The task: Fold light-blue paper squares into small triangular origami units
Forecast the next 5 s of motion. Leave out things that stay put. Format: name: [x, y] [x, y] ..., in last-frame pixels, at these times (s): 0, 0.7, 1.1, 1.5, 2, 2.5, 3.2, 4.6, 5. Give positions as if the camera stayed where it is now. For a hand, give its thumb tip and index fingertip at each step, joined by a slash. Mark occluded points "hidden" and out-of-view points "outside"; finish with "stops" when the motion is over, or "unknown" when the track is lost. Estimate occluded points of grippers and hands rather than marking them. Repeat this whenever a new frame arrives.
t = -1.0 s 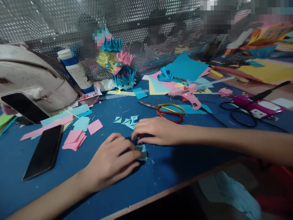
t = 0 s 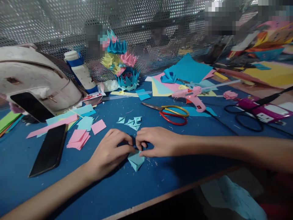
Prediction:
light-blue folded paper unit: [136, 161] [138, 145] stops
left hand: [130, 146]/[136, 150] [139, 174]/[146, 161] [136, 156]/[141, 145] [133, 154]/[137, 143] [134, 155]/[137, 144] [133, 159]/[137, 144] [130, 157]/[136, 144] [129, 146]/[135, 145] [129, 148]/[136, 147]
right hand: [140, 155]/[141, 150] [142, 141]/[145, 140] [136, 137]/[137, 136] [138, 135]/[140, 137] [141, 132]/[138, 136] [141, 134]/[142, 138] [138, 139]/[142, 136] [141, 141]/[142, 141] [143, 146]/[144, 146]

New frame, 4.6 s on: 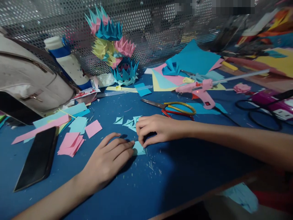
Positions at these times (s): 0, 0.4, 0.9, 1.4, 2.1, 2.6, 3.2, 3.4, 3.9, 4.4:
light-blue folded paper unit: [139, 148] [139, 150] [139, 147] [140, 158] [142, 159] [141, 159] [140, 158] [140, 158] [140, 156] [140, 158]
left hand: [128, 154]/[136, 152] [129, 158]/[137, 154] [139, 177]/[145, 159] [140, 183]/[144, 165] [143, 189]/[148, 165] [142, 190]/[148, 165] [142, 188]/[147, 160] [143, 188]/[147, 160] [142, 188]/[147, 160] [141, 186]/[146, 164]
right hand: [143, 147]/[143, 146] [145, 152]/[145, 152] [136, 139]/[135, 140] [146, 158]/[152, 157] [146, 157]/[145, 155] [142, 153]/[144, 154] [142, 155]/[143, 153] [141, 155]/[142, 153] [152, 160]/[147, 158] [145, 153]/[147, 155]

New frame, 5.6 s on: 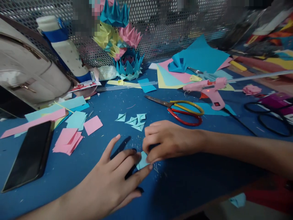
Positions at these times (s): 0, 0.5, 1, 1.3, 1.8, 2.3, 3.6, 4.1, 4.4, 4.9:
light-blue folded paper unit: [143, 161] [145, 164] [144, 164] [144, 164] [144, 169] [145, 173] [145, 175] [146, 176] [143, 167] [143, 161]
left hand: [144, 191]/[154, 166] [145, 184]/[149, 164] [140, 162]/[136, 159] [139, 162]/[134, 161] [140, 166]/[135, 160] [137, 167]/[136, 165] [140, 167]/[137, 165] [142, 166]/[140, 170] [140, 153]/[137, 162] [138, 154]/[134, 158]
right hand: [151, 165]/[150, 161] [149, 160]/[148, 156] [141, 157]/[141, 153] [141, 161]/[142, 153] [143, 161]/[144, 157] [144, 167]/[144, 160] [144, 168]/[145, 161] [145, 166]/[147, 163] [143, 161]/[146, 158] [146, 157]/[148, 154]

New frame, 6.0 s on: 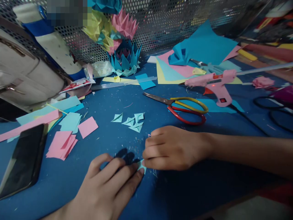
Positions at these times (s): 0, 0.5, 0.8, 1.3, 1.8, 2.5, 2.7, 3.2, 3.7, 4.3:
light-blue folded paper unit: [142, 166] [142, 164] [141, 166] [141, 169] [140, 172] [141, 168] stops
left hand: [134, 178]/[144, 172] [136, 191]/[144, 172] [129, 188]/[138, 176] [124, 184]/[143, 177] [127, 175]/[147, 173] [133, 188]/[143, 174] [132, 189]/[141, 174] [134, 194]/[142, 178] [132, 191]/[140, 175] [133, 187]/[140, 174]
right hand: [150, 163]/[146, 163] [152, 166]/[153, 158] [145, 168]/[146, 157] [145, 169]/[145, 162] [144, 168]/[145, 165] [143, 160]/[143, 162] [142, 160]/[142, 163] [148, 165]/[146, 165] [141, 161]/[143, 161] [147, 160]/[144, 161]

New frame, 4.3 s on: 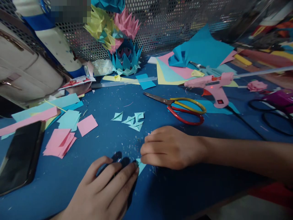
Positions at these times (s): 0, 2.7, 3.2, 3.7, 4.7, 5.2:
light-blue folded paper unit: [141, 166] [135, 164] [134, 161] [150, 120] [152, 117] [152, 117]
right hand: [148, 158]/[144, 159] [141, 163]/[144, 159] [137, 170]/[140, 157] [154, 126]/[151, 119] [140, 173]/[144, 164] [140, 173]/[143, 165]

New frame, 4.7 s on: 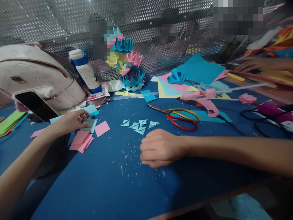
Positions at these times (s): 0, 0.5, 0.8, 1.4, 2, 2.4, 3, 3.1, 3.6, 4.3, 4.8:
light-blue paper square: [90, 125] [91, 125] [92, 124] [91, 124] [92, 124] [97, 118] [143, 153] [143, 155] [144, 156] [141, 154] [142, 155]
right hand: [142, 163]/[146, 159] [142, 163]/[145, 160] [142, 162]/[145, 160] [142, 165]/[144, 161] [140, 169]/[145, 162] [141, 148]/[143, 149] [135, 147]/[138, 134] [139, 149]/[140, 140] [148, 155]/[148, 156] [134, 151]/[136, 147] [135, 152]/[136, 148]

